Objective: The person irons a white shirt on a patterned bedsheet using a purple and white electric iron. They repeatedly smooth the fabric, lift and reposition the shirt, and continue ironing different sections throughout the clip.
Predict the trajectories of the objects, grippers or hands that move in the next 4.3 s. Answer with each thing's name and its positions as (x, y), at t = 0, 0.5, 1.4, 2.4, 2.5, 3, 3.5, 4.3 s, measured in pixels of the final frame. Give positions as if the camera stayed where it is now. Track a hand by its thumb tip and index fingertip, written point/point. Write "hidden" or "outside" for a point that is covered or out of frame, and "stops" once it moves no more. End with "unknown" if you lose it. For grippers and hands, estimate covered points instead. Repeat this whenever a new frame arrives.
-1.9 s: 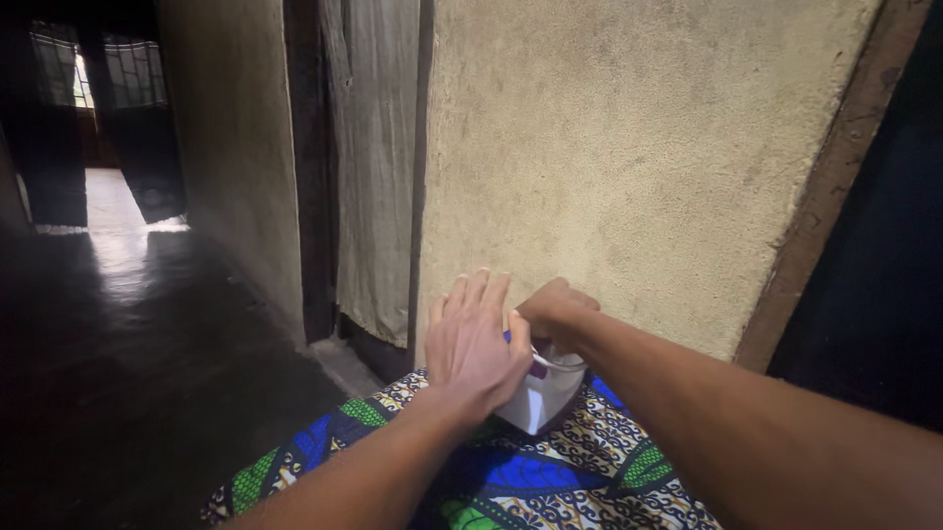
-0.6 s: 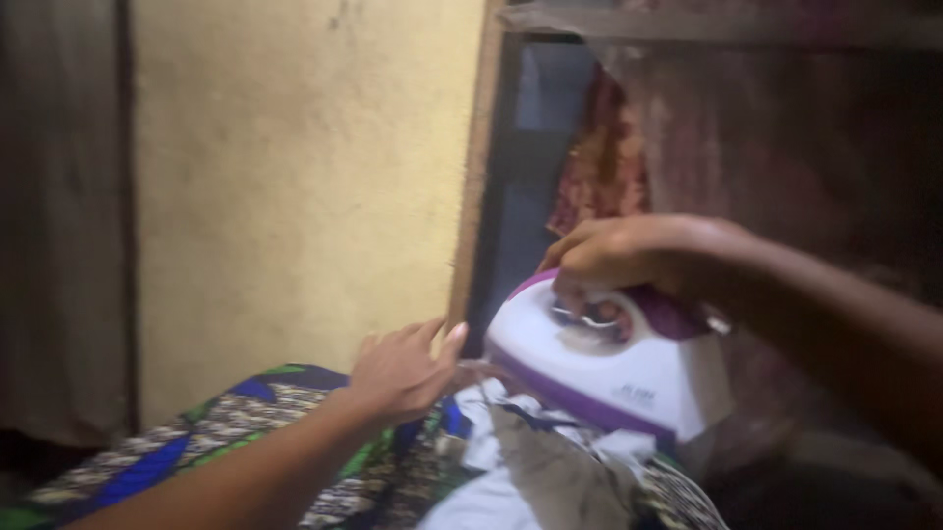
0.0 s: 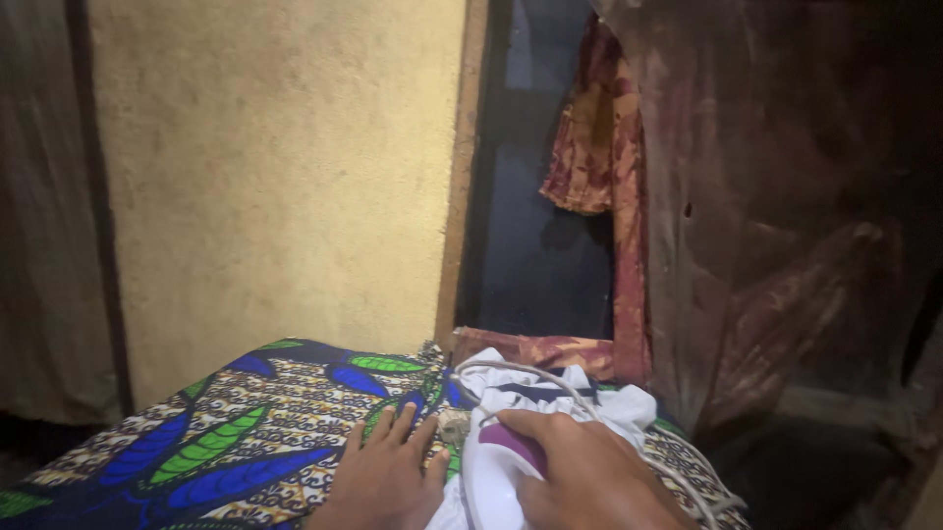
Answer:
purple and white electric iron: (516, 478) (500, 494) (464, 470) (467, 486) (461, 481) (472, 476) (450, 452) (463, 444)
left hand: (438, 455)/(424, 417) (429, 461)/(415, 415) (409, 467)/(406, 419) (413, 468)/(410, 423) (411, 471)/(411, 422) (405, 466)/(409, 420) (400, 468)/(401, 424) (408, 465)/(412, 427)
right hand: (526, 476)/(503, 423) (492, 435)/(480, 406) (486, 460)/(472, 411) (452, 419)/(456, 404) (454, 423)/(454, 403) (489, 480)/(485, 432) (462, 437)/(453, 402) (480, 422)/(478, 405)

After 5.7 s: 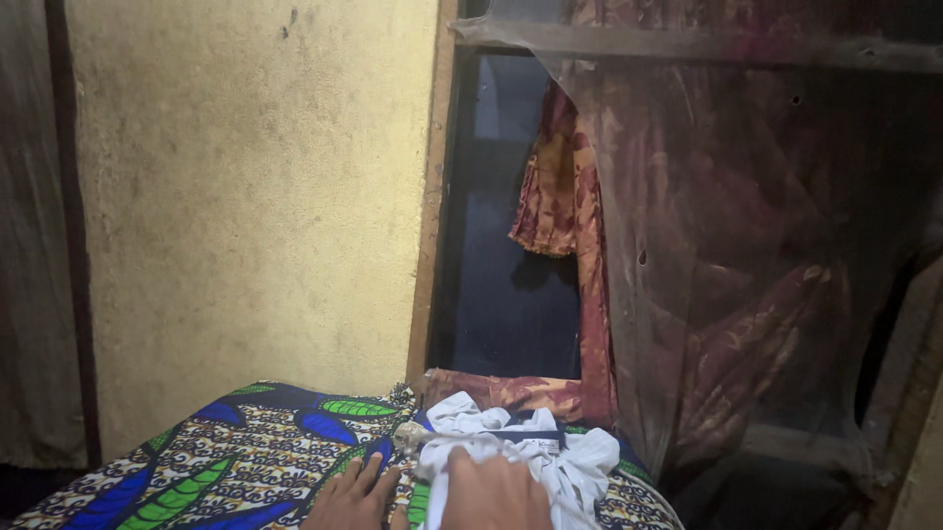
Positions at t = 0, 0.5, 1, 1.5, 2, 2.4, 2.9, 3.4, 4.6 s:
purple and white electric iron: (448, 498) (439, 526) (466, 527) outside outside outside outside (479, 524) outside
left hand: (398, 510)/(393, 462) (398, 501)/(392, 461) (393, 506)/(386, 465) (388, 505)/(379, 472) (380, 512)/(374, 474) (379, 511)/(374, 477) (380, 513)/(373, 480) (385, 517)/(379, 482) (385, 488)/(379, 473)
right hand: (462, 493)/(463, 464) (455, 499)/(457, 472) (439, 460)/(442, 437) (458, 516)/(455, 485) (444, 489)/(450, 468) outside/(459, 502) (478, 513)/(467, 477) (476, 484)/(466, 454) (487, 483)/(475, 449)

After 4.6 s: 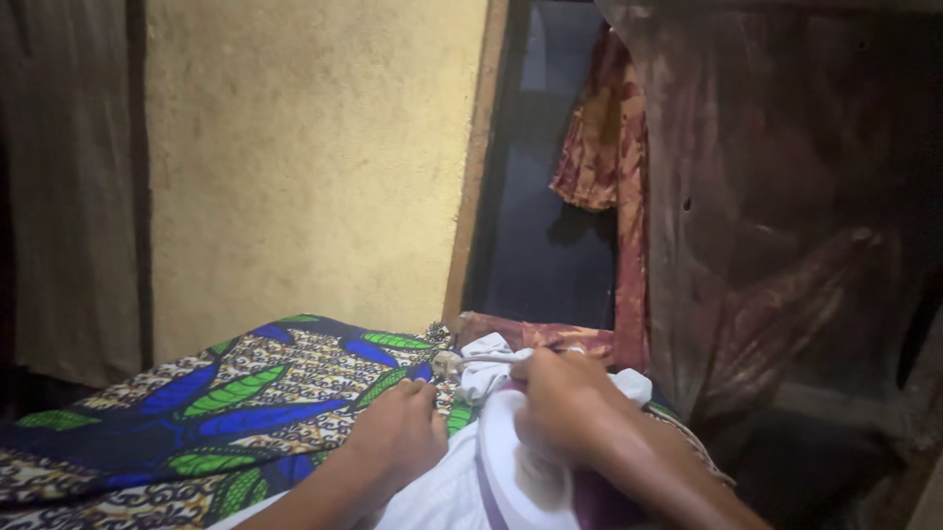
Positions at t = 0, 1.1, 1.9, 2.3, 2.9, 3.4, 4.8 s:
purple and white electric iron: (548, 464) (520, 449) (515, 472) (584, 499) (634, 483) (591, 458) hidden
white shirt with dark trim: (464, 471) (464, 471) (464, 471) (464, 471) (485, 467) (447, 431) (398, 243)
left hand: (434, 415)/(427, 404) (437, 413)/(434, 385) (435, 415)/(432, 386) (429, 416)/(432, 389) (506, 436)/(469, 433) (454, 353)/(440, 353) (423, 58)/(430, 54)
right hand: (537, 407)/(523, 381) (493, 379)/(498, 365) (503, 409)/(496, 383) (595, 481)/(572, 441) (639, 443)/(657, 434) (603, 416)/(605, 398) (457, 121)/(449, 124)

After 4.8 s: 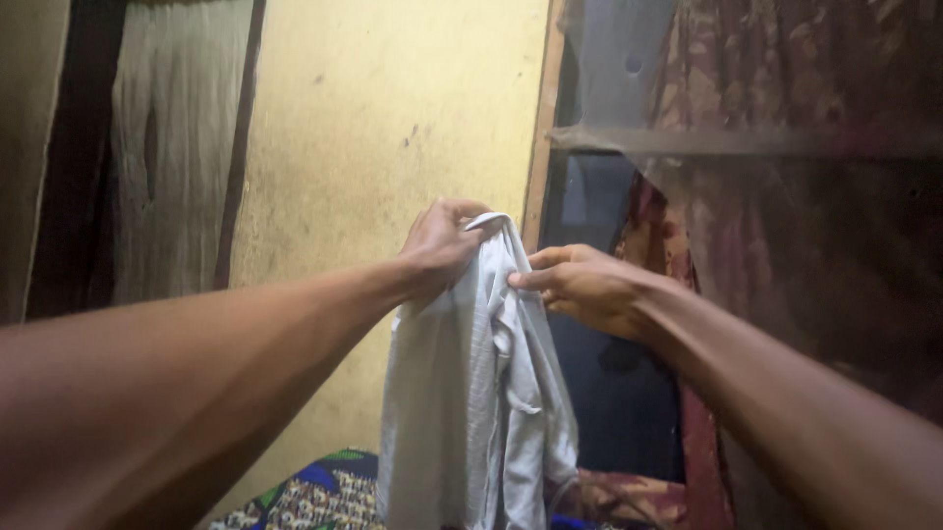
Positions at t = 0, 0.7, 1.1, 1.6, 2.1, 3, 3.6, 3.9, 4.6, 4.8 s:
white shirt with dark trim: (474, 390) (515, 296) (540, 276) (531, 260) (557, 244) (534, 235) (536, 267) (583, 286) (516, 285) (507, 287)
left hand: (491, 233)/(495, 228) (494, 167)/(497, 171) (514, 152)/(511, 165) (493, 88)/(507, 96) (496, 81)/(502, 99) (462, 174)/(440, 184) (496, 164)/(515, 175) (520, 155)/(531, 190) (540, 202)/(546, 205) (543, 174)/(553, 192)
right hand: (517, 281)/(508, 279) (566, 160)/(550, 175) (533, 179)/(545, 183) (550, 110)/(547, 110) (561, 132)/(556, 143) (643, 124)/(644, 138) (632, 201)/(633, 213) (595, 171)/(600, 196) (537, 158)/(530, 170) (548, 178)/(571, 126)

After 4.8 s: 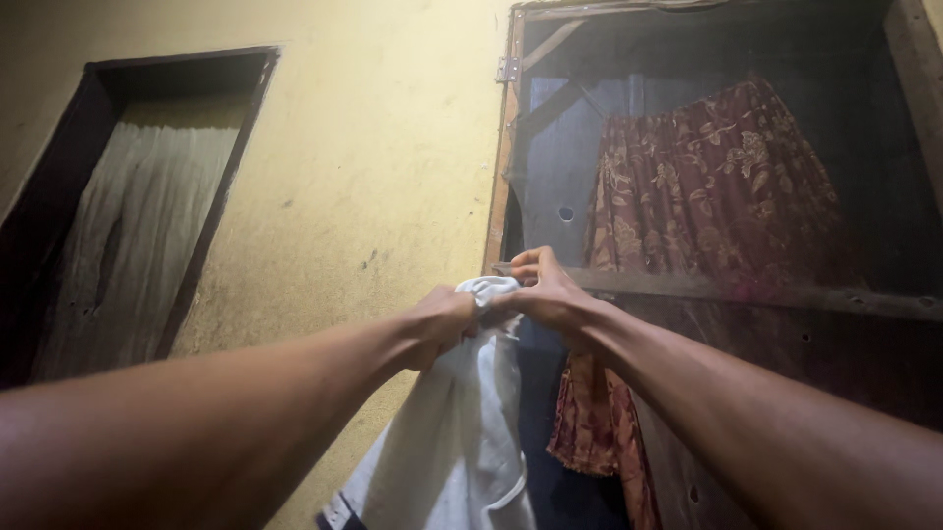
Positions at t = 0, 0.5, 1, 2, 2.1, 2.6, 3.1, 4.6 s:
white shirt with dark trim: (449, 420) (456, 423) (452, 373) (432, 527) outside outside outside outside
left hand: (491, 307)/(500, 322) (456, 342)/(459, 334) (442, 262)/(425, 257) (413, 393)/(380, 408) (402, 394)/(372, 395) outside outside outside
right hand: (495, 311)/(517, 265) (496, 309)/(493, 320) (519, 204)/(506, 211) (507, 376)/(507, 393) (498, 390)/(496, 408) outside outside outside

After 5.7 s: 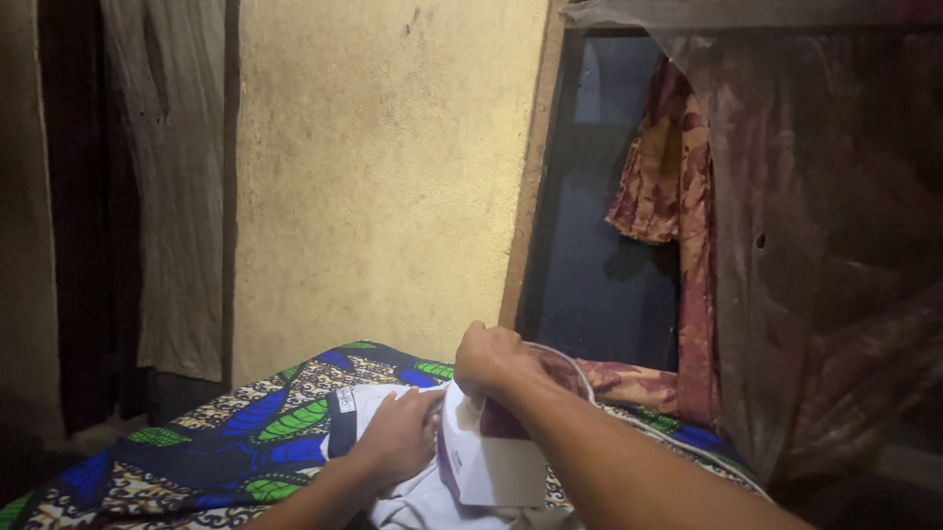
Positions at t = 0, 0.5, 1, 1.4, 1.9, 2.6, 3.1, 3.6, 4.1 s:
purple and white electric iron: (491, 436) (482, 452) (483, 453) (505, 471) (497, 461) (516, 439) (578, 449) (612, 474) (644, 487)
left hand: (432, 422)/(444, 398) (422, 431)/(427, 412) (427, 426)/(423, 410) (422, 427)/(418, 417) (424, 430)/(418, 419) (424, 426)/(411, 412) (426, 423)/(417, 415) (446, 425)/(417, 403) (458, 443)/(439, 400)
right hand: (469, 386)/(484, 347) (467, 386)/(466, 380) (467, 367)/(468, 370) (475, 380)/(474, 374) (478, 395)/(472, 378) (480, 407)/(457, 371) (542, 407)/(532, 372) (595, 426)/(581, 407) (614, 407)/(619, 400)

